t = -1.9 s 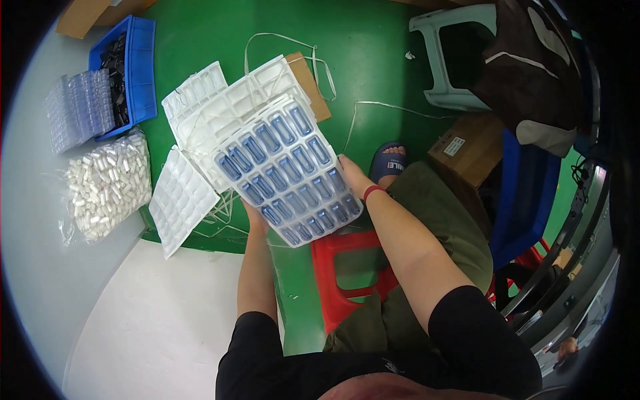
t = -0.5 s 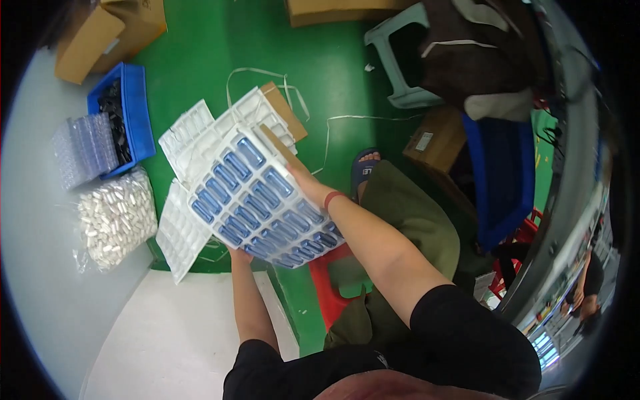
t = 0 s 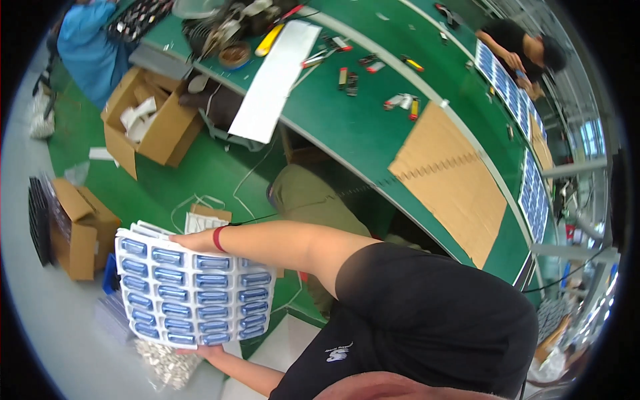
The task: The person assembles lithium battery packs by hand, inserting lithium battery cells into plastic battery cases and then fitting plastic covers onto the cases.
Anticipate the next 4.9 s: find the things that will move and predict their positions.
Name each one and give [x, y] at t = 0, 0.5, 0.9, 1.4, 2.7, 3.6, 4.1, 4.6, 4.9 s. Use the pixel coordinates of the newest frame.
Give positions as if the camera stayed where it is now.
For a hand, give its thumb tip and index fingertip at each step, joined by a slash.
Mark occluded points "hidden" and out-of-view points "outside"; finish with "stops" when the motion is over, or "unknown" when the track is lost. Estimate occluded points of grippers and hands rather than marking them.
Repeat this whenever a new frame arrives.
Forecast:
stack of white plastic trays: [195, 292] [212, 284] [462, 247] [496, 208] [493, 216] stops
yellow battery cell with red tip: [412, 64] [412, 64] [412, 64] [412, 64] [412, 64] [451, 77] [489, 100] [504, 127] [500, 132]
blue plastic battery case: [133, 247] [82, 225] [347, 164] [528, 148] [507, 147] [519, 161] stops
blue plastic battery case: [134, 267] [86, 258] [312, 210] [521, 158] [498, 161] [513, 175] stops
blue plastic battery case: [136, 284] [92, 282] [284, 243] [509, 166] [482, 175] [501, 188] stops
blue plastic battery case: [140, 301] [102, 303] [267, 274] [497, 179] [470, 195] [492, 208] stops
black coiled grounding cord: [400, 178] [400, 178] [400, 178] [400, 178] [400, 178] [561, 222] [584, 251] [557, 161] [557, 161]
left hand: [178, 347]/[185, 315] [193, 349]/[181, 325] [344, 338]/[327, 284] [485, 269]/[479, 235] [452, 150]/[448, 152] [465, 92]/[463, 82] [506, 121]/[507, 111] [514, 141]/[516, 131] [514, 148]/[516, 142]
right hand: [166, 237]/[165, 252] [177, 233]/[165, 239] [559, 151]/[547, 145] [524, 157]/[514, 147] [537, 243]/[527, 231] [594, 259]/[590, 266] unknown

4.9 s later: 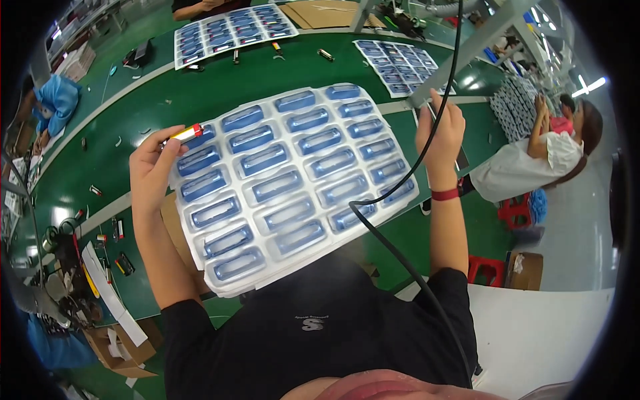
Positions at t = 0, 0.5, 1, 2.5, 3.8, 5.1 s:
yellow battery cell with red tip: [183, 135] [203, 121] [208, 90] [208, 126] [200, 117] [198, 134]
silver battery cell with red tip: [96, 190] [96, 190] [96, 190] [96, 190] [96, 190] [155, 154]
blue plastic battery case: [198, 138] [198, 138] [202, 135] [179, 128] [181, 122] [190, 136]
left hand: [177, 141]/[183, 128] [198, 129]/[201, 113] [192, 140]/[191, 132] [191, 151]/[188, 134] [194, 126]/[205, 109] [147, 158]/[152, 143]
right hand: [428, 107]/[431, 94] [228, 131]/[211, 109] [219, 88]/[212, 84] [216, 128]/[205, 121] [222, 114]/[203, 116] [209, 125]/[214, 125]

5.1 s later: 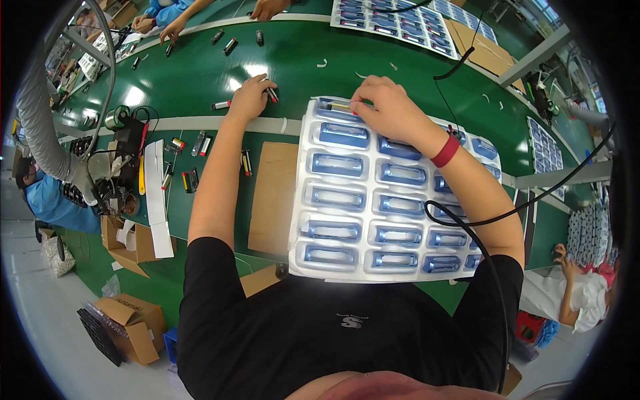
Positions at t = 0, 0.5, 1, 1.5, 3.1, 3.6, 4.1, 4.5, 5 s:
silver battery cell with red tip: [271, 94] [348, 90] [362, 106] [391, 95] hidden hidden [341, 133] [353, 130] [353, 130]
silver battery cell with red tip: [221, 105] [221, 105] [221, 105] [221, 105] [221, 105] [267, 105] [295, 106] [315, 91] [357, 109]
blue plastic battery case: [342, 135] [342, 135] [342, 135] [347, 136] [362, 102] [344, 89] [341, 134] [347, 131] [347, 131]
left hand: [262, 94]/[273, 82] [328, 100]/[340, 82] [331, 109]/[337, 95] [334, 138]/[333, 128] [341, 109]/[354, 86] [332, 100]/[337, 71] [288, 112]/[291, 100] [305, 101]/[311, 89] [335, 124]/[346, 99]
right hand: [358, 106]/[360, 107] [361, 100]/[350, 81] [375, 111]/[369, 95] [401, 104]/[400, 92] [383, 107]/[377, 89] [365, 90]/[360, 73] [362, 131]/[363, 128] [356, 117]/[351, 85] [378, 116]/[373, 101]

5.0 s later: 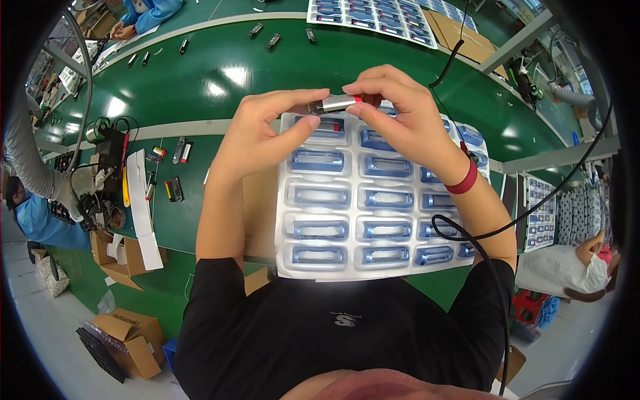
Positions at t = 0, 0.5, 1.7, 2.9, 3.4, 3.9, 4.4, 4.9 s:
silver battery cell with red tip: [335, 103] [334, 108] [374, 103] hidden hidden [332, 150] [319, 159] [319, 159]
yellow battery cell with red tip: [311, 36] [311, 36] [311, 36] [311, 36] [311, 36] [311, 36] [311, 36] [385, 41]
blue plastic battery case: [318, 160] [318, 160] [327, 140] [346, 106] [355, 106] [328, 154] [317, 161] [317, 161]
left hand: [313, 120]/[323, 93] [311, 111]/[324, 96] [312, 160]/[320, 145] [334, 113]/[340, 87] [326, 112]/[338, 89] [288, 89]/[290, 73] [293, 118]/[296, 105] [306, 203]/[305, 191]
right hand: [357, 109]/[351, 94] [356, 117]/[352, 103] [390, 118]/[388, 104] [370, 123]/[363, 95] [366, 114]/[363, 94] [340, 150]/[344, 145] [361, 85]/[366, 88] [385, 50]/[385, 51]

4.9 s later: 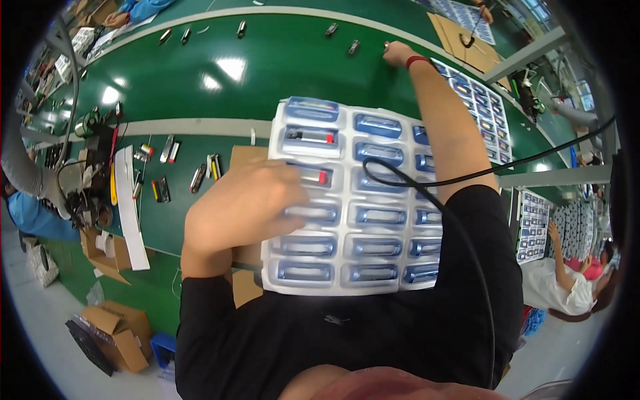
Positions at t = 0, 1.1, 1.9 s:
yellow battery cell with red tip: [387, 46] [393, 90] [359, 113]
blue plastic battery case: [308, 213] [328, 94] [318, 83]
left hand: [294, 218]/[294, 205] [296, 99]/[317, 78] [331, 130]/[331, 105]
right hand: [386, 55]/[386, 55] [408, 103]/[372, 71] [375, 105]/[368, 88]

